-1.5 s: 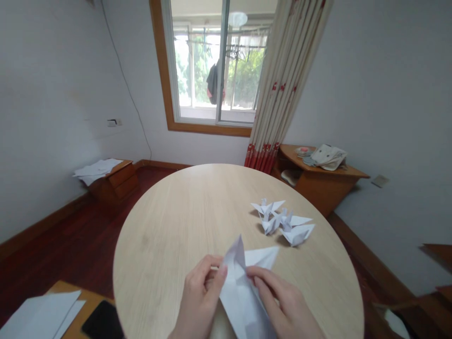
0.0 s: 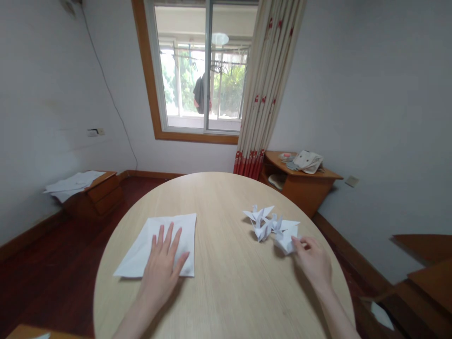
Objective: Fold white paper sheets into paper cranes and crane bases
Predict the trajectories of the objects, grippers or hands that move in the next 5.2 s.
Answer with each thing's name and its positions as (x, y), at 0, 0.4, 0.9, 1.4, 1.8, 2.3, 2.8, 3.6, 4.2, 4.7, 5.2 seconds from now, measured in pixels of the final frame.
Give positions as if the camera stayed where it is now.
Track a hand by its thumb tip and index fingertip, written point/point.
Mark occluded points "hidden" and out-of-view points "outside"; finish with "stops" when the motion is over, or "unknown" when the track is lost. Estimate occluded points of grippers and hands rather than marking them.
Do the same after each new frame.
white paper crane: (286, 241) (259, 318) outside (235, 332) (234, 327) (235, 307) (237, 304) (230, 307) (229, 327) (228, 312) (239, 301)
left hand: (183, 252)/(181, 233) (239, 316)/(249, 317) (225, 322)/outside outside/(226, 325) outside/(228, 329) (221, 324)/(204, 291) outside/(234, 322) (231, 326)/(211, 283) (210, 311)/(211, 274) (223, 312)/(219, 311) (222, 315)/(223, 322)
right hand: (294, 235)/(300, 245) (269, 286)/(264, 305) (238, 322)/outside outside/(231, 313) (258, 337)/(232, 317) (239, 327)/(242, 279) (235, 324)/(236, 319) (238, 306)/(237, 285) (249, 322)/(253, 328) outside/(225, 329) (238, 302)/(238, 315)

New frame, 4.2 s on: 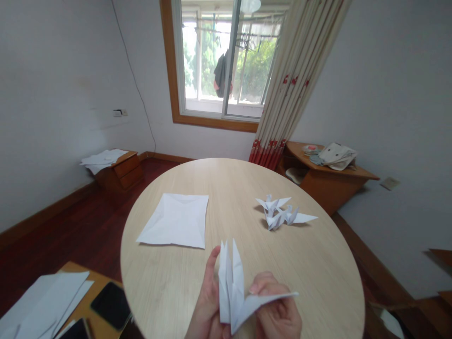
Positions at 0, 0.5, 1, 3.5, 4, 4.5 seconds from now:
white paper crane: (235, 294) (234, 282) (246, 275) hidden (237, 291) (234, 296)
left hand: (218, 278)/(220, 250) (230, 282)/(225, 280) (227, 285)/(228, 291) unknown
right hand: (254, 295)/(257, 300) (234, 306)/(229, 296) (244, 276)/(242, 287) unknown

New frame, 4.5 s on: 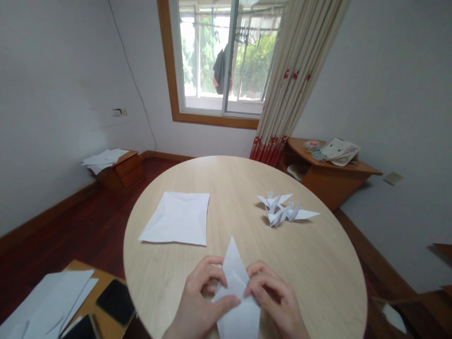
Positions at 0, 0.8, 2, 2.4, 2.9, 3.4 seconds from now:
white paper crane: (236, 292) (230, 288) (233, 288) (231, 276) (217, 251) (180, 215)
left hand: (237, 296)/(230, 288) (225, 260)/(224, 267) (226, 267)/(231, 262) (216, 274)/(225, 251) (193, 236)/(196, 233) (164, 217)/(165, 196)
right hand: (255, 287)/(245, 299) (251, 316)/(228, 266) (239, 254)/(244, 272) (230, 286)/(228, 240) (234, 213)/(237, 222) (187, 215)/(187, 205)

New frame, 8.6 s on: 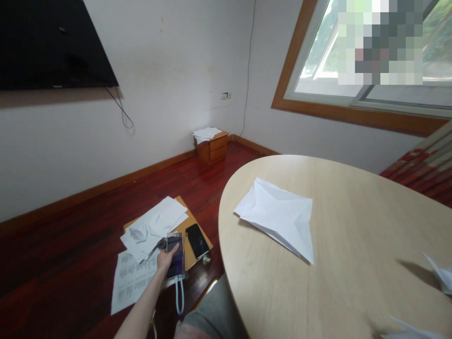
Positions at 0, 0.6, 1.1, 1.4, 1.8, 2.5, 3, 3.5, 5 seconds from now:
white paper crane: (420, 331) (420, 331) outside outside outside outside outside outside outside
smartphone with light blue strap: (175, 256) (175, 256) (191, 260) stops
left hand: (175, 247)/(172, 246) (171, 245)/(167, 244) (233, 255)/(236, 247) outside/(372, 314) outside/(356, 325) outside (365, 330)/(340, 312) (365, 338)/(342, 303) (368, 330)/(359, 325)

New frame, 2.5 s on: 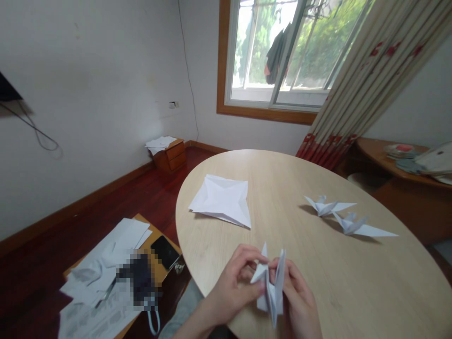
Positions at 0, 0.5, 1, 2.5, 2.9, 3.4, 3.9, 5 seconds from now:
white paper crane: (270, 285) (267, 282) (266, 263) (279, 252) (292, 265) (289, 285) (267, 261) (277, 258)
left hand: (270, 288)/(273, 273) (264, 251)/(258, 250) (266, 256)/(260, 244) (269, 252)/(268, 252) (260, 272)/(273, 291) (289, 286)/(281, 289) (268, 243)/(264, 246) (273, 253)/(266, 239)
right hand: (275, 269)/(269, 271) (277, 268)/(267, 267) (280, 258)/(270, 247) (289, 251)/(275, 248) (303, 245)/(297, 262) (298, 257)/(294, 276) (286, 261)/(279, 252) (289, 258)/(290, 249)

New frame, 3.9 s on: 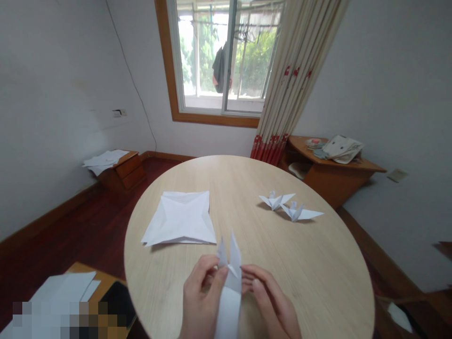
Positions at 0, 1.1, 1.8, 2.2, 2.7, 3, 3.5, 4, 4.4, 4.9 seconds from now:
white paper crane: (229, 287) (239, 278) (241, 294) (236, 304) (243, 289) (242, 292) (240, 282) (230, 295) (235, 292) (234, 291)
left hand: (227, 267)/(225, 269) (233, 275)/(226, 260) (236, 306)/(228, 270) (236, 310)/(225, 301) (228, 293)/(225, 278) (224, 284)/(225, 283) (238, 293)/(233, 277) (214, 257)/(219, 251) (224, 275)/(229, 264) (229, 270)/(233, 265)
right hand: (246, 280)/(240, 268) (249, 274)/(249, 263) (251, 301)/(252, 278) (244, 308)/(247, 304) (258, 285)/(247, 267) (266, 298)/(251, 298) (248, 300)/(240, 260) (240, 293)/(234, 300) (242, 281)/(242, 290) (246, 280)/(236, 259)

